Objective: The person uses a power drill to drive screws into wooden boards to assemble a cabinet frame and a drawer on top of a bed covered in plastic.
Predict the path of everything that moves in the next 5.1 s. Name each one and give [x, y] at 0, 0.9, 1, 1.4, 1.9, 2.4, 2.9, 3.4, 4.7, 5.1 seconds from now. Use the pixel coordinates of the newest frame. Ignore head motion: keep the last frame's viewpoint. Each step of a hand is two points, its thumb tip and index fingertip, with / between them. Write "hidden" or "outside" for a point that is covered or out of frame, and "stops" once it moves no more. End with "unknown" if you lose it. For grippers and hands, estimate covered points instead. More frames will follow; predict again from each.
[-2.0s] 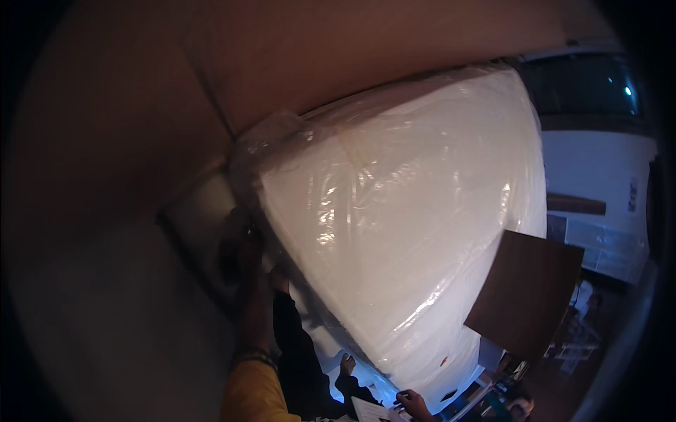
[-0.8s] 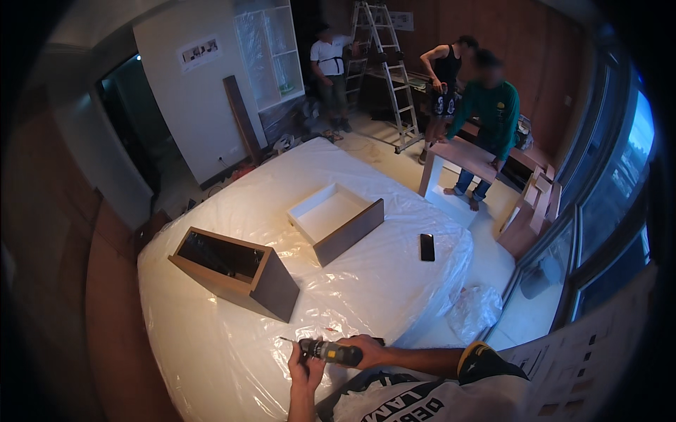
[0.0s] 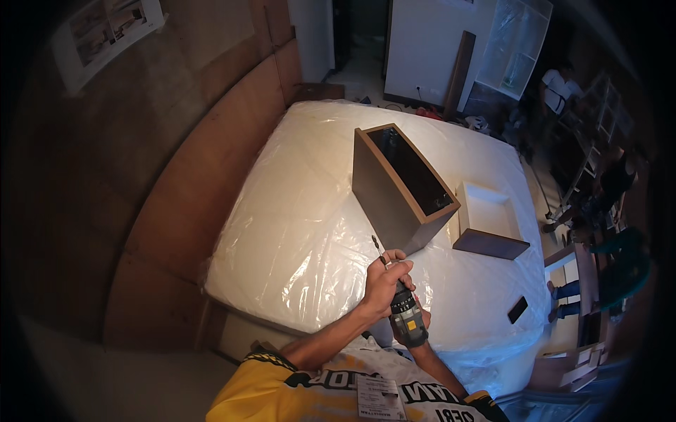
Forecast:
gray and yellow cordless drill: [407, 316] [411, 319] [410, 310] [428, 294] [453, 288] [437, 290] [445, 282] [441, 284] [434, 324] [456, 289]
thin dark screwdriver bit: [378, 249] [448, 238] [456, 241] [481, 255] hidden hidden hidden hidden hidden [486, 250]
left hand: [408, 263]/[403, 257] [434, 261]/[434, 254] [433, 252]/[431, 248] [429, 251]/[426, 238] [447, 271]/[450, 263] [425, 276]/[430, 267] [439, 257]/[441, 251] [427, 265]/[437, 257] [401, 326]/[407, 319] [442, 274]/[452, 263]
right hand: [390, 316]/[395, 310] [391, 312]/[408, 300] [398, 305]/[412, 294] [422, 307]/[437, 291] [446, 308]/[450, 297] [442, 307]/[448, 297] [436, 300]/[440, 294] [446, 301]/[451, 282] [454, 320]/[454, 303] [449, 308]/[452, 301]

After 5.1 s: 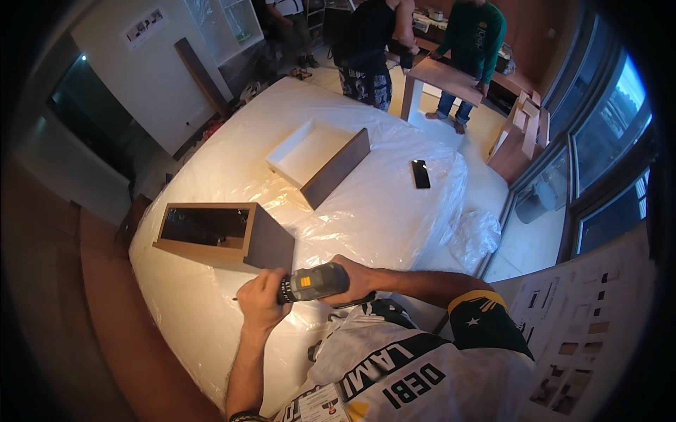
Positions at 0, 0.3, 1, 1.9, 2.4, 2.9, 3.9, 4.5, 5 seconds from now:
gray and yellow cordless drill: [314, 283] [323, 302] [402, 278] [382, 242] [359, 239] [361, 248] [351, 260] stops
thin dark screwdriver bit: [236, 300] [255, 308] [284, 310] [293, 297] stops
orange countersink drill bit: [335, 276] [335, 276] [335, 276] [314, 227] [260, 234] [274, 233] [277, 231] [281, 233] [283, 235]
left hand: [290, 286]/[282, 274] [306, 314]/[299, 304] [313, 302]/[306, 299] [300, 215]/[312, 209] [245, 241]/[262, 226] [258, 240]/[280, 227] [260, 237]/[282, 223] [265, 235]/[284, 230] [261, 237]/[283, 229]
right hand: [326, 302]/[323, 293] [339, 313]/[330, 299] [409, 291]/[410, 279] [380, 261]/[378, 248] [345, 265]/[336, 250] [349, 267]/[342, 252] [332, 265]/[330, 251] [334, 268]/[335, 255] [333, 270]/[337, 258]

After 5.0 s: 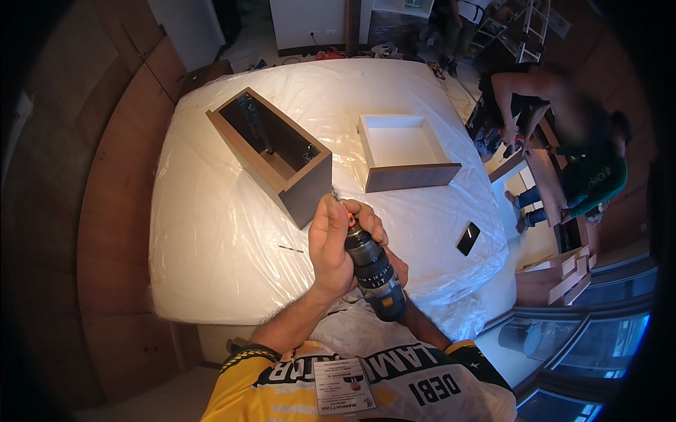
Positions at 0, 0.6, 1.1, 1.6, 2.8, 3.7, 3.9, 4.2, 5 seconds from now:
gray and yellow cordless drill: [377, 279] [375, 276] [375, 275] [378, 273] [371, 253] [392, 252] [390, 240] stops
orange countersink drill bit: [348, 214] [348, 208] [347, 207] [347, 200] [338, 212] [412, 220] [410, 210] stops
left hand: [329, 203]/[354, 211] [326, 196]/[361, 204] [331, 197]/[357, 209] [382, 226]/[386, 231] [342, 214]/[327, 211] [236, 184]/[241, 182] [290, 247]/[284, 238] [310, 261]/[304, 257] [236, 159]/[234, 161]
right hand: [355, 270]/[368, 263] [358, 263]/[368, 260] [357, 262]/[371, 261] [361, 269]/[372, 261] [363, 264]/[367, 254] [399, 268]/[402, 253] [420, 257]/[417, 245] [389, 173]/[390, 162] [293, 144]/[301, 137]

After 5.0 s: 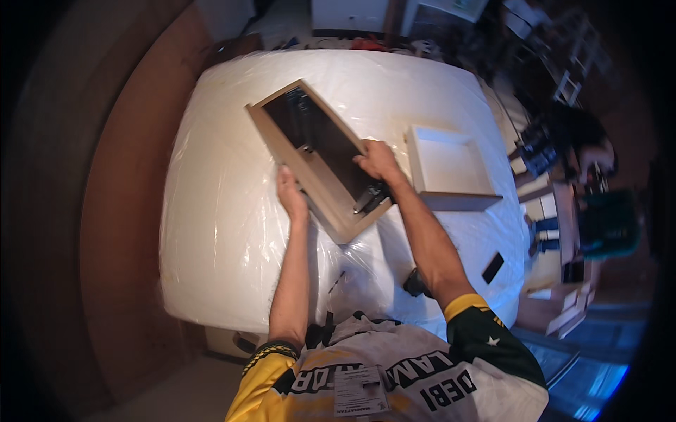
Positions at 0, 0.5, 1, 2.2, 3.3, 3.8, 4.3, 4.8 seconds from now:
gray and yellow cordless drill: [415, 283] [415, 283] [415, 283] [504, 278] [354, 197] [354, 222] [350, 220] [369, 208]
orange countersink drill bit: [458, 251] [458, 251] [458, 251] [482, 223] hidden hidden hidden hidden
brown wooden cabinet frame: [322, 158] [345, 196] [368, 216] [388, 220] [393, 215] [382, 215] stops
left hand: [289, 169]/[281, 166] [324, 211]/[293, 192] [319, 172]/[293, 151] [330, 171]/[324, 139] [335, 159]/[340, 130] [323, 160]/[320, 149] [336, 154]/[330, 148] [353, 159]/[354, 134]
right hand: [355, 160]/[364, 153] [387, 213]/[391, 195] [405, 237]/[411, 216] [477, 277]/[479, 275] [324, 163]/[324, 164] [336, 186]/[340, 186] [338, 185]/[340, 189] [345, 182]/[346, 183]

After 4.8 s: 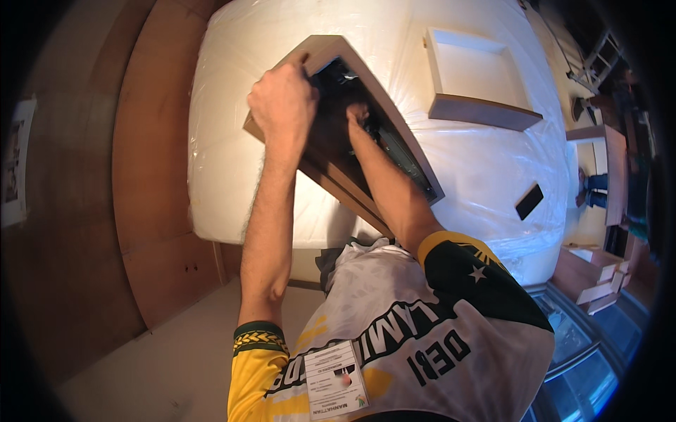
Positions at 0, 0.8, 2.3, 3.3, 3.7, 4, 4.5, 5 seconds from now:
gray and yellow cordless drill: [368, 124] [361, 117] hidden [376, 135] [379, 142] [351, 124] [325, 116] [337, 115]
brown wooden cabinet frame: [345, 132] [344, 137] [346, 132] [363, 137] [359, 142] [363, 146] [361, 143] [357, 140]
left hand: [304, 84]/[302, 59] [301, 87]/[297, 59] [305, 89]/[303, 59] [321, 78]/[313, 57] [304, 57]/[297, 64] [313, 63]/[309, 59] [287, 114]/[281, 83] [280, 98]/[269, 82]
right hand: [345, 101]/[348, 102] [338, 99]/[342, 100] [333, 90]/[336, 93] [346, 103]/[353, 103] [335, 122]/[344, 111] [311, 105]/[315, 96] [295, 100]/[302, 91] [298, 94]/[307, 87]

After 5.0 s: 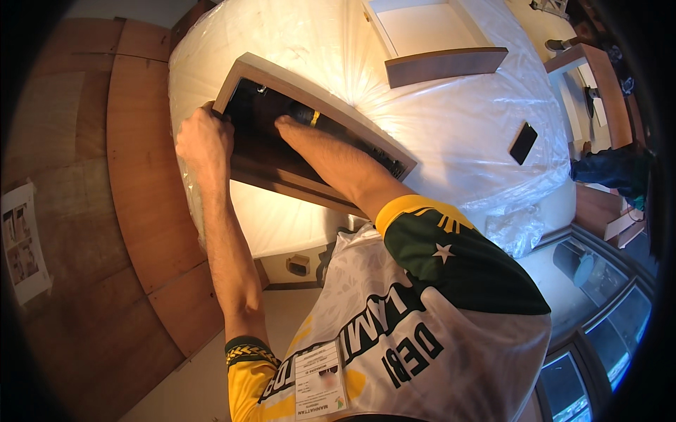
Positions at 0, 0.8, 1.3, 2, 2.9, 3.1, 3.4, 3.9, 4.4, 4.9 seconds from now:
gray and yellow cordless drill: [302, 114] [309, 112] [307, 113] [311, 113] [296, 121] [303, 119] [305, 120] [310, 114] [312, 117] [324, 105]
brown wooden cabinet frame: [306, 133] [297, 132] [301, 131] [302, 128] [298, 134] [300, 129] [296, 134] [293, 135] [294, 134] [288, 132]
left hand: [224, 119]/[213, 108] [226, 121]/[215, 104] [225, 121]/[214, 104] [226, 119]/[213, 103] [218, 110]/[206, 100] [219, 110]/[216, 97] [220, 109]/[217, 109] [219, 107]/[217, 106] [218, 106]/[217, 107] [225, 109]/[220, 109]
right hand: [257, 106]/[264, 97] [254, 106]/[256, 101] [254, 105]/[257, 100] [253, 105]/[257, 100] [300, 129]/[298, 117] [303, 125]/[300, 114] [307, 126]/[305, 118] [309, 128]/[312, 117] [312, 129]/[314, 119] [319, 118]/[330, 112]

